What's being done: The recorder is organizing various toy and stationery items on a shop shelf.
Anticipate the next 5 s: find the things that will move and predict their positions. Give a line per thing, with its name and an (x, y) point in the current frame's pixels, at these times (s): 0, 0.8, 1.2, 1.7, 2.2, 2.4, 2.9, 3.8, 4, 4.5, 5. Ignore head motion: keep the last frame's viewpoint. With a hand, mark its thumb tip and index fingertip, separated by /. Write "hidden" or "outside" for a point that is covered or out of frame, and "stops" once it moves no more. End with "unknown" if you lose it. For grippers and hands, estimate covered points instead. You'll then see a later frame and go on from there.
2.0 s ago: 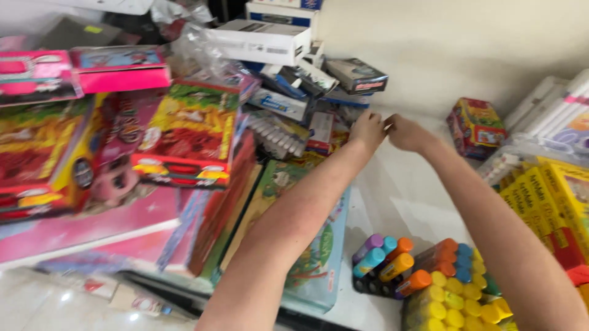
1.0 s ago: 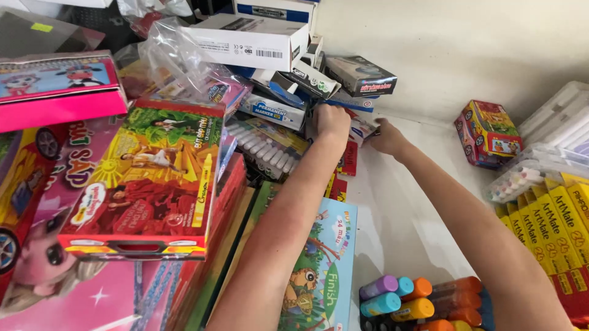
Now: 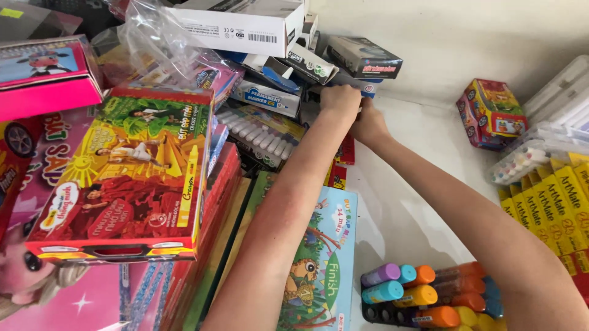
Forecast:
red and yellow crayon box: (345, 150) (345, 141) (347, 148) (351, 147) (406, 164) (419, 171) (357, 167) (359, 144) (359, 140) (364, 150) (410, 198)
stack of ArtMate crayon boxes: (336, 177) (336, 177) (336, 177) (336, 177) (336, 177) (336, 177) (336, 177) (309, 168) (326, 175) (445, 176) (477, 196)
left hand: (350, 103)/(352, 101) (345, 118)/(346, 112) (343, 111)/(343, 110) (357, 117)/(356, 107) (407, 135)/(379, 135) (417, 151)/(400, 144) (361, 142)/(362, 129) (357, 114)/(362, 114) (352, 111)/(360, 106) (362, 116)/(365, 110) (422, 147)/(434, 133)
right hand: (343, 121)/(360, 103) (335, 154)/(350, 125) (350, 141)/(362, 146) (357, 130)/(362, 144) (439, 158)/(426, 161) (456, 163)/(435, 164) (364, 176)/(352, 181) (310, 167)/(310, 157) (338, 151)/(334, 140) (460, 163)/(458, 151) (503, 173)/(471, 162)

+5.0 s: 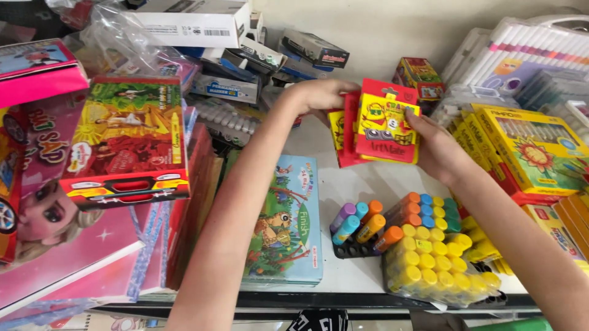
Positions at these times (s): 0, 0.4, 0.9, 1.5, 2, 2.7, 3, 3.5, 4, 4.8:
red and yellow crayon box: (342, 133) (377, 116) hidden hidden hidden hidden hidden hidden hidden hidden
stack of ArtMate crayon boxes: (387, 123) (429, 119) outside outside outside outside outside outside outside outside
wrapped pack of yellow glue sticks: (431, 263) (431, 263) (431, 263) (431, 263) (431, 263) (431, 263) (431, 263) (431, 263) (431, 263) (432, 275)
left hand: (355, 105)/(364, 95) (382, 51)/(385, 79) outside/(552, 173) outside outside outside outside outside outside outside/(401, 280)
right hand: (411, 112)/(392, 111) (456, 111)/(431, 109) outside/(578, 233) outside outside outside outside outside outside outside/(494, 322)

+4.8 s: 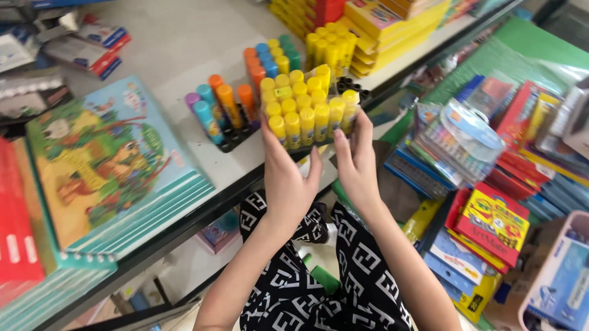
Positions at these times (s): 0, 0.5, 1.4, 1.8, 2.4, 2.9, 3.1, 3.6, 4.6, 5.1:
wrapped pack of yellow glue sticks: (306, 110) (371, 145) (378, 188) (376, 189) (370, 189) (355, 193) (346, 195) (341, 192) (328, 189) (330, 189)
gray-brown cloth: (391, 184) (391, 184) (391, 184) (391, 184) (391, 184) (391, 184) (391, 184) (391, 184) (391, 184) (381, 175)
left hand: (318, 151)/(262, 116) (358, 183)/(327, 147) (360, 196)/(353, 171) (357, 198)/(348, 173) (351, 199)/(341, 174) (333, 193)/(330, 174) (327, 190)/(324, 177) (331, 185)/(315, 167) (306, 179)/(298, 162) (309, 179)/(300, 163)
right hand: (337, 134)/(351, 106) (392, 182)/(409, 155) (379, 225)/(405, 213) (378, 226)/(406, 215) (374, 224)/(401, 213) (356, 229)/(379, 222) (352, 227)/(370, 221) (359, 228)/(368, 217) (376, 199)/(389, 190) (383, 192)/(386, 185)

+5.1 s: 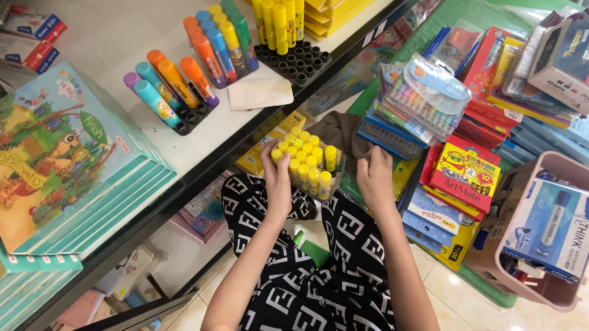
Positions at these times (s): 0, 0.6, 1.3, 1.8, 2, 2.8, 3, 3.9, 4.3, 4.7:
wrapped pack of yellow glue sticks: (308, 163) (307, 165) (321, 156) (345, 151) (347, 150) (341, 148) stops
black tray of colored glue sticks: (171, 90) (171, 90) (171, 90) (171, 90) (171, 90) (171, 90) (171, 90) (192, 99) (220, 85) (320, 91)
gray-brown cloth: (344, 136) (342, 144) (419, 187) (467, 178) (464, 177) (201, 169) (177, 170) (141, 187) (189, 175) (249, 171)
left hand: (286, 155)/(277, 141) (286, 156)/(277, 143) (304, 148)/(295, 135) (331, 142)/(319, 128) (331, 141)/(322, 127) (271, 160)/(243, 136) (236, 167)/(214, 153) (218, 189)/(208, 178) (237, 183)/(226, 170) (271, 175)/(267, 163)
right hand: (364, 159)/(367, 152) (372, 153)/(368, 153) (490, 175)/(476, 162) (557, 178)/(543, 166) (560, 173)/(541, 156) (293, 110)/(283, 103) (267, 90)/(262, 87) (213, 108)/(232, 95) (242, 99)/(256, 83) (340, 112)/(349, 97)

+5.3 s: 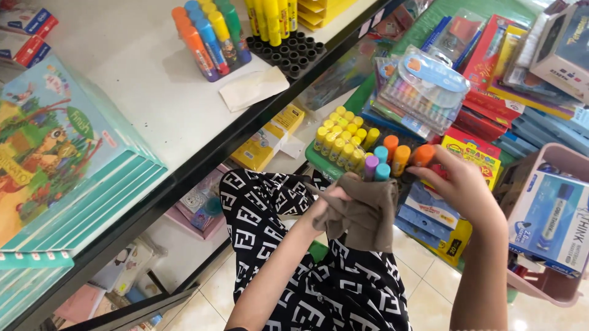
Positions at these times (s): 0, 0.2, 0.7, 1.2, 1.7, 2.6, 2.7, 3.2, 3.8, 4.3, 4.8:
pack of multicolored glue sticks: (211, 39) (211, 39) (211, 39) (211, 39) (211, 39) (221, 40) (229, 34) (350, 109) (356, 117) (379, 125) (431, 149)
gray-brown cloth: (361, 211) (380, 222) (388, 219) (371, 211) (270, 177) (210, 146) (212, 143) (270, 149) (302, 147) (310, 151) (339, 164)
left hand: (348, 194)/(359, 180) (364, 208)/(371, 195) (371, 203)/(378, 195) (355, 200)/(360, 188) (249, 176)/(250, 157) (193, 167)/(180, 150) (195, 166)/(183, 149) (252, 170)/(234, 151) (289, 159)/(276, 144) (297, 161)/(285, 145) (320, 170)/(309, 151)
right hand: (413, 173)/(419, 154) (410, 172)/(419, 152) (410, 164)/(411, 152) (406, 153)/(411, 145) (265, 90)/(271, 63) (211, 78)/(256, 26) (220, 76)/(270, 23) (337, 137)/(377, 97) (343, 145)/(375, 108) (356, 153)/(401, 120) (403, 177)/(461, 150)

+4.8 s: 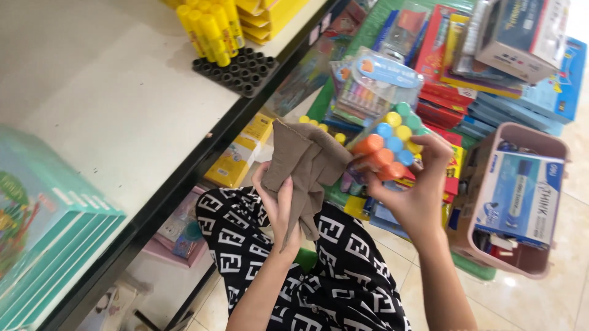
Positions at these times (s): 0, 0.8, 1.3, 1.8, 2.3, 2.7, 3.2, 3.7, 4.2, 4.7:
pack of multicolored glue sticks: (388, 143) (519, 102) (501, 100) (492, 118) (486, 119) (486, 122) (507, 73) outside outside outside
gray-brown cloth: (304, 170) (416, 148) (423, 143) (422, 146) (423, 149) (418, 149) (391, 110) outside outside outside
left hand: (285, 181)/(272, 162) (402, 160)/(389, 140) (408, 152)/(394, 133) (410, 156)/(396, 138) (408, 159)/(394, 140) (403, 159)/(390, 141) (386, 127)/(366, 107) (355, 18)/outside outside outside
right hand: (368, 174)/(416, 140) (497, 138)/(549, 94) (490, 134)/(519, 100) (486, 154)/(514, 123) (484, 152)/(499, 122) (484, 157)/(507, 125) (495, 114)/(538, 73) outside outside (376, 14)/outside

